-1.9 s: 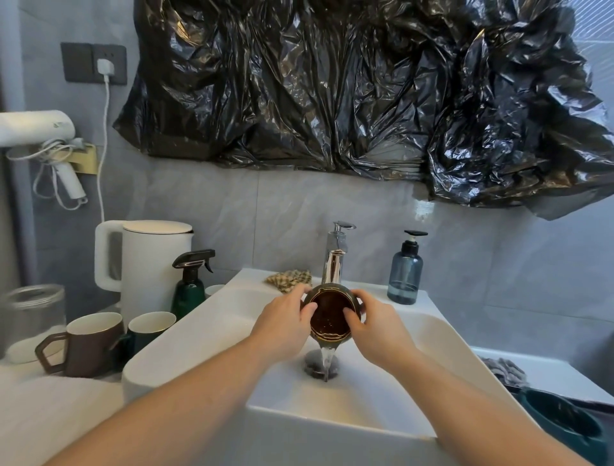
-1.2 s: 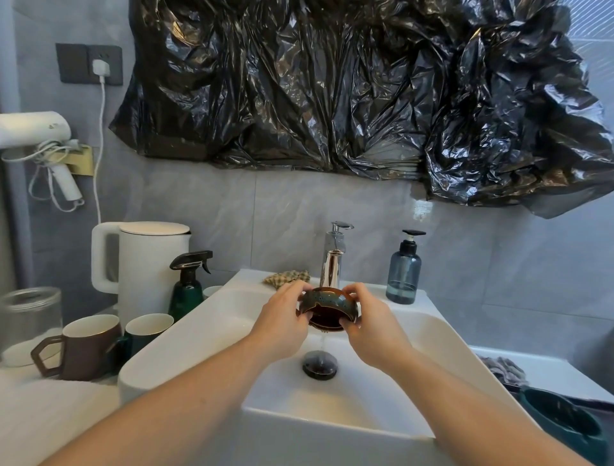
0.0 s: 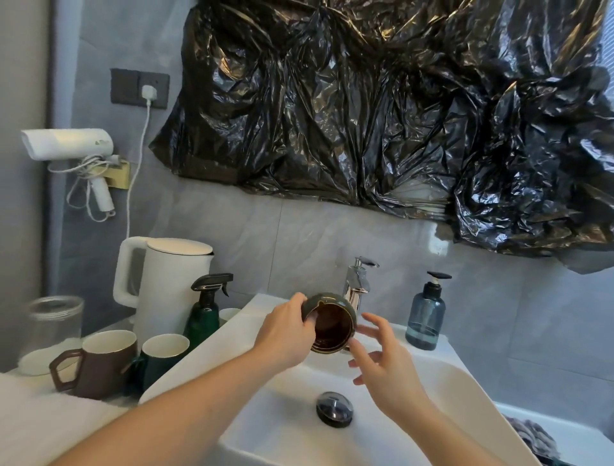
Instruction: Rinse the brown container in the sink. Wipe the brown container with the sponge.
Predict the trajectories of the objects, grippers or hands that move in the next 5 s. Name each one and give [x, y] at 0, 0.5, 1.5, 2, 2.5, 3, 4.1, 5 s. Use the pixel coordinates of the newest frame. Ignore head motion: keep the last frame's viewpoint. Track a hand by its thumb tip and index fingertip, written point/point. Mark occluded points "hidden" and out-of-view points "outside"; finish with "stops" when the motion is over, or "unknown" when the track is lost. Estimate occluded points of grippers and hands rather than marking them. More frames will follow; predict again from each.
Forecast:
round brown ceramic container: [330, 323] [275, 293] [324, 349] [342, 358] [332, 358] [337, 362] [338, 355] [339, 353]
checkered sponge cloth: [308, 312] [307, 312] [382, 355] [358, 375] [344, 376] [350, 368] [343, 380] [338, 375]
left hand: [315, 308]/[311, 311] [265, 282]/[260, 294] [304, 308]/[297, 329] [334, 334]/[326, 355] [323, 330]/[315, 353] [332, 327]/[322, 351] [326, 329]/[320, 344] [323, 329]/[322, 347]
right hand: [350, 338]/[359, 312] [312, 320]/[314, 296] [396, 348]/[389, 339] [349, 377]/[336, 353] [343, 387]/[324, 390] [343, 384]/[318, 385] [344, 380]/[340, 406] [340, 382]/[313, 353]

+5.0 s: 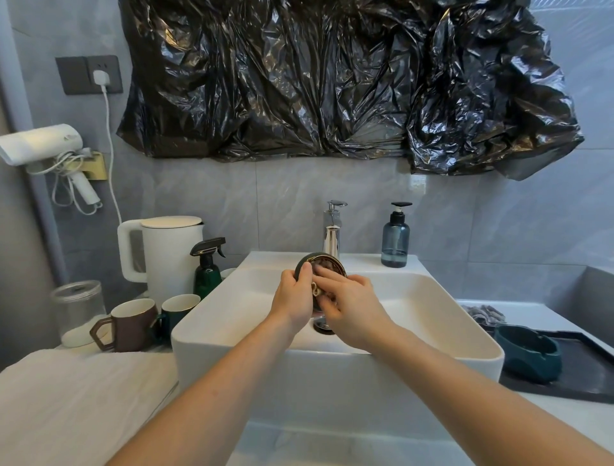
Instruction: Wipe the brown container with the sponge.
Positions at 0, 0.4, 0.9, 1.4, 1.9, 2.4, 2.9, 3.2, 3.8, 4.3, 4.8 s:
left hand: [304, 261]/[307, 275] [307, 256]/[305, 274] [305, 258]/[306, 274] [308, 258]/[309, 274] [296, 250]/[300, 266] [296, 256]/[299, 269] [304, 256]/[308, 272] [305, 255]/[308, 272] [302, 257]/[305, 272] [306, 258]/[306, 273] [298, 260]/[302, 274]
right hand: [322, 295]/[298, 278] [328, 293]/[315, 298] [329, 297]/[301, 286] [333, 291]/[313, 272] [343, 280]/[323, 267] [320, 296]/[305, 276] [321, 298]/[296, 286] [325, 294]/[304, 265] [325, 301]/[298, 295] [327, 293]/[308, 269] [325, 297]/[312, 300]

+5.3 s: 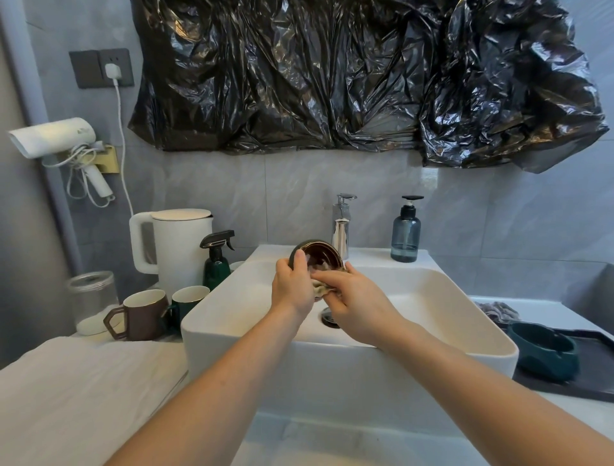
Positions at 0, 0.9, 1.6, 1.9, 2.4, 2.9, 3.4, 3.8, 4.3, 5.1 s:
round brown ceramic container: [317, 265] [324, 270] [340, 278] [334, 275] [336, 275] [346, 281] [332, 280] [332, 281] [338, 287] [327, 281]
checkered sponge cloth: [320, 284] [338, 270] [355, 256] [351, 261] [351, 260] [367, 267] [348, 260] [349, 263] stops
left hand: [298, 248]/[304, 260] [308, 251]/[310, 263] [330, 259]/[325, 268] [323, 254]/[321, 264] [325, 254]/[327, 265] [339, 273]/[339, 272] [311, 269]/[319, 266] [311, 268]/[320, 266] [328, 274]/[332, 277] [306, 268]/[310, 267]
right hand: [331, 293]/[305, 278] [356, 267]/[342, 262] [358, 257]/[347, 242] [350, 264]/[337, 248] [348, 270]/[339, 244] [368, 279]/[351, 262] [343, 265]/[328, 261] [344, 265]/[333, 259] [351, 270]/[333, 255] [342, 270]/[330, 263]

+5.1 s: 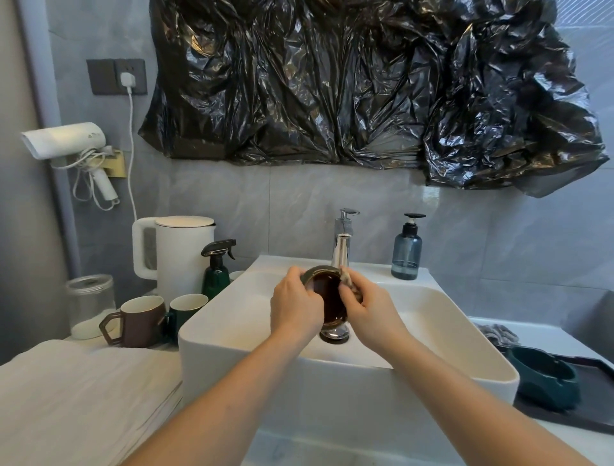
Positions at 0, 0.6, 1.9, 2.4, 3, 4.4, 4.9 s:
round brown ceramic container: [327, 296] [337, 307] [333, 299] [334, 300] [337, 305] [327, 294] [336, 310]
checkered sponge cloth: [348, 282] [348, 283] [354, 286] [352, 284] [356, 285] [344, 325] [346, 290]
left hand: [306, 281]/[310, 280] [321, 287]/[321, 295] [316, 283]/[316, 287] [318, 283]/[318, 286] [326, 290]/[327, 296] [310, 277]/[311, 279] [334, 301]/[331, 294]
right hand: [343, 286]/[331, 278] [349, 286]/[334, 270] [348, 289]/[338, 285] [347, 288]/[337, 282] [354, 289]/[340, 284] [342, 289]/[337, 293] [347, 293]/[333, 272]

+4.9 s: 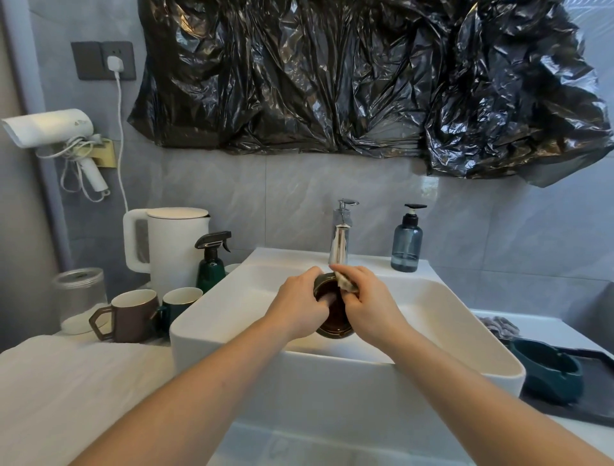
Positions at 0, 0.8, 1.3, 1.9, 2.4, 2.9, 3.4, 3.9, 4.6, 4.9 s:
round brown ceramic container: [335, 304] [327, 290] [329, 292] [335, 294] [330, 290] [331, 289] [329, 289] [322, 283] [320, 283] [336, 301]
checkered sponge cloth: [345, 282] [343, 322] [342, 324] [355, 276] [354, 280] [357, 279] [353, 282] [335, 325] [336, 324] [351, 280]
left hand: [333, 294]/[330, 287] [310, 272]/[313, 273] [312, 272]/[315, 274] [328, 285]/[326, 286] [313, 273]/[318, 275] [319, 273]/[321, 273] [310, 272]/[315, 274] [302, 263]/[306, 263] [301, 263]/[307, 264] [335, 290]/[331, 286]
right hand: [346, 286]/[332, 264] [343, 281]/[338, 287] [342, 277]/[335, 280] [350, 276]/[338, 268] [344, 279]/[337, 276] [349, 277]/[342, 278] [341, 282]/[337, 282] [337, 285]/[334, 290] [336, 281]/[332, 291] [347, 281]/[339, 278]

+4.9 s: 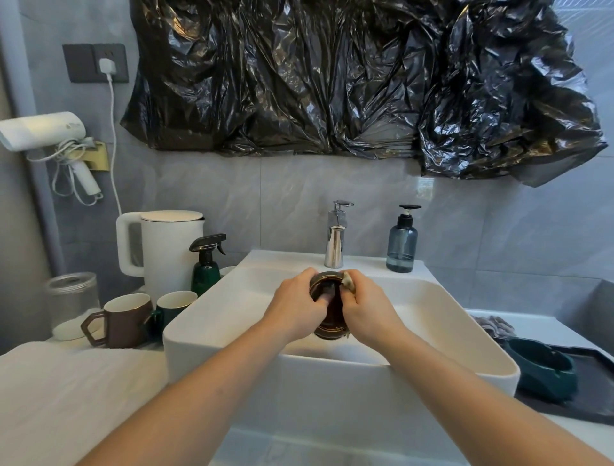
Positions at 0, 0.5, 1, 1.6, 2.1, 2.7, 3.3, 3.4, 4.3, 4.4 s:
round brown ceramic container: [331, 303] [325, 291] [327, 294] [330, 293] [328, 289] [329, 304] [328, 301] [329, 302] [331, 299] [327, 284]
checkered sponge cloth: [346, 282] [339, 323] [348, 277] [351, 282] [340, 329] [345, 284] [348, 284] [349, 285] [348, 282] [341, 318]
left hand: [330, 291]/[326, 288] [311, 270]/[312, 275] [318, 273]/[316, 282] [323, 285]/[322, 282] [317, 279]/[315, 274] [326, 295]/[324, 286] [318, 280]/[319, 287] [317, 278]/[320, 286] [320, 281]/[325, 284] [311, 267]/[317, 267]
right hand: [342, 282]/[333, 280] [341, 277]/[329, 284] [342, 281]/[332, 267] [347, 282]/[339, 277] [343, 286]/[341, 286] [342, 287]/[333, 274] [341, 285]/[334, 285] [340, 283]/[335, 285] [339, 290]/[335, 275] [339, 287]/[337, 283]

